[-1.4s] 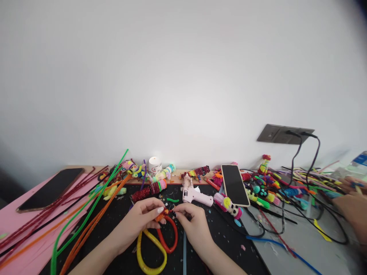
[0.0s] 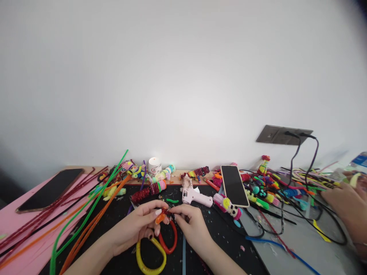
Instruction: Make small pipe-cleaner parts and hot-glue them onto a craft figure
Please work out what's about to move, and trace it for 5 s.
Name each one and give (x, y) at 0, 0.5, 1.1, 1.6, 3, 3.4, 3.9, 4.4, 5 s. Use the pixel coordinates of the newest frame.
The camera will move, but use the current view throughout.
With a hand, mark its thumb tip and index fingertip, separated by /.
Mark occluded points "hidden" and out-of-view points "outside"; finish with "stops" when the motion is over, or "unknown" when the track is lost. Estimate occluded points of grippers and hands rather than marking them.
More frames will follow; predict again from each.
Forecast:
orange craft figure with red tinsel pipe cleaner: (163, 216) (161, 213) (160, 211) (154, 200) (155, 199) (155, 199) (156, 200) (156, 199) (153, 197)
pale pink hot glue gun: (193, 195) (193, 195) (193, 195) (190, 193) (183, 202) (183, 202) (182, 202) (182, 202) (188, 193)
left hand: (163, 209)/(168, 207) (163, 207)/(166, 205) (161, 206)/(167, 201) (154, 195)/(154, 191) (153, 201)/(152, 196) (153, 201)/(153, 196) (155, 201)/(154, 196) (154, 201)/(154, 196) (151, 198)/(150, 194)
right hand: (176, 215)/(167, 212) (177, 213)/(170, 215) (175, 221)/(167, 219) (199, 203)/(195, 187) (181, 210)/(180, 211) (179, 210)/(176, 211) (180, 211)/(174, 206) (181, 210)/(175, 203) (190, 201)/(189, 191)

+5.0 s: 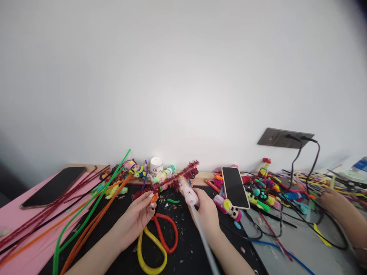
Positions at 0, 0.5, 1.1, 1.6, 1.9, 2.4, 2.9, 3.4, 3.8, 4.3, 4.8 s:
orange craft figure with red tinsel pipe cleaner: (155, 196) (159, 202) (165, 213) (167, 211) (168, 206) (169, 208) (169, 216) (170, 227) (174, 246) (175, 229) (171, 221)
left hand: (153, 198)/(152, 194) (161, 199)/(158, 197) (166, 207)/(164, 204) (166, 209)/(162, 208) (168, 210)/(165, 205) (167, 211)/(166, 203) (167, 219)/(169, 208) (168, 232)/(167, 222) (172, 250)/(170, 242) (171, 228)/(176, 233) (170, 224)/(169, 224)
right hand: (191, 202)/(190, 191) (177, 223)/(184, 200) (183, 214)/(185, 226) (183, 212)/(185, 222) (184, 210)/(185, 220) (183, 209)/(185, 219) (181, 207)/(184, 217) (179, 211)/(183, 220) (174, 222)/(179, 227) (178, 210)/(182, 215) (173, 216)/(174, 221)

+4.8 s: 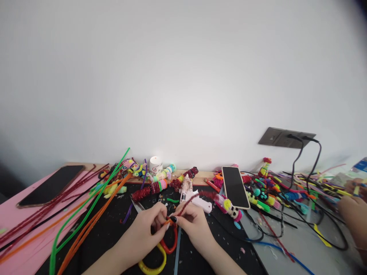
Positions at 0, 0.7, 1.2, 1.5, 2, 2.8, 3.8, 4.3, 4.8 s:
orange craft figure with red tinsel pipe cleaner: (170, 222) (167, 214) (168, 211) (169, 210) (168, 211) (167, 212) (164, 214) (158, 202) (158, 199)
left hand: (169, 224)/(168, 224) (163, 215)/(161, 218) (166, 207)/(161, 206) (169, 208)/(168, 201) (169, 211)/(167, 202) (168, 207)/(168, 200) (164, 207)/(163, 199) (159, 198)/(155, 192) (157, 198)/(156, 190)
right hand: (173, 216)/(174, 221) (175, 224)/(168, 231) (177, 219)/(170, 225) (178, 217)/(174, 221) (176, 217)/(175, 219) (176, 214)/(176, 216) (178, 221)/(175, 229) (191, 211)/(186, 193) (195, 200)/(196, 186)

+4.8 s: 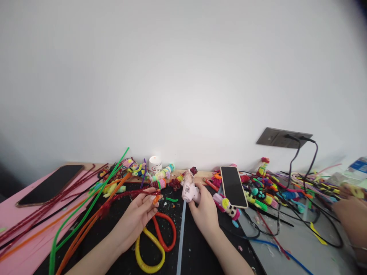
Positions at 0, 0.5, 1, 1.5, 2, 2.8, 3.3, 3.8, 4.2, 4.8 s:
orange craft figure with red tinsel pipe cleaner: (157, 198) (155, 198) (155, 199) (155, 197) (153, 196) (162, 206) (167, 211) (169, 208) (170, 212) (168, 226)
pale pink hot glue gun: (190, 190) (180, 205) (180, 205) (180, 206) (185, 200) (194, 194) stops
left hand: (156, 196)/(155, 189) (155, 195)/(152, 190) (156, 197)/(152, 190) (155, 195)/(151, 190) (152, 194)/(149, 189) (162, 204)/(159, 195) (169, 213)/(163, 198) (169, 208)/(162, 197) (169, 212)/(165, 203) (167, 227)/(168, 218)
right hand: (193, 199)/(194, 185) (181, 214)/(183, 217) (180, 214)/(183, 218) (181, 214)/(185, 217) (184, 206)/(183, 202) (171, 226)/(179, 206) (181, 215)/(177, 223) (180, 213)/(178, 221) (182, 209)/(181, 218) (173, 215)/(172, 218)

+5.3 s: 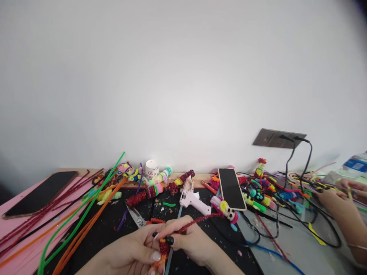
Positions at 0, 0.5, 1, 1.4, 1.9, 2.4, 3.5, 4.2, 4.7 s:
orange craft figure with red tinsel pipe cleaner: (163, 251) (164, 249) (165, 243) (167, 221) (165, 220) (165, 217) (165, 220) (167, 217) (166, 215)
left hand: (162, 259)/(177, 234) (163, 258)/(177, 236) (167, 246)/(169, 236) (167, 219)/(158, 215) (164, 224)/(154, 227) (166, 221)/(152, 219) (161, 224)/(162, 215) (163, 225)/(164, 213) (166, 219)/(159, 207)
right hand: (166, 242)/(158, 237) (168, 243)/(159, 236) (170, 236)/(163, 235) (174, 217)/(169, 215) (171, 216)/(166, 214) (171, 215)/(165, 215) (168, 219)/(166, 220) (167, 220)/(165, 209) (175, 226)/(174, 207)

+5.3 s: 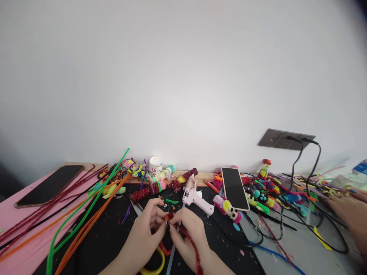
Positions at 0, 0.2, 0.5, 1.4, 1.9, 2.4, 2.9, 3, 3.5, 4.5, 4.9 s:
orange craft figure with red tinsel pipe cleaner: (169, 218) (167, 215) (167, 210) (168, 211) (168, 213) (165, 213) (161, 206) (160, 203) (160, 204) (156, 201) (157, 201)
pale pink hot glue gun: (194, 197) (194, 197) (194, 197) (194, 197) (194, 197) (194, 197) (194, 197) (190, 193) (192, 191) (185, 202) (181, 208)
left hand: (168, 222)/(166, 207) (167, 214)/(160, 202) (167, 210)/(159, 199) (168, 211)/(162, 197) (166, 208)/(162, 196) (165, 208)/(159, 196) (162, 204)/(155, 193) (160, 201)/(154, 191) (158, 202)/(155, 189) (156, 199)/(150, 189) (158, 200)/(150, 189)
right hand: (173, 225)/(168, 227) (172, 226)/(164, 227) (174, 220)/(165, 219) (176, 217)/(176, 219) (177, 217)/(175, 221) (176, 220)/(174, 231) (182, 218)/(176, 204) (191, 209)/(188, 191) (198, 202)/(197, 187) unknown

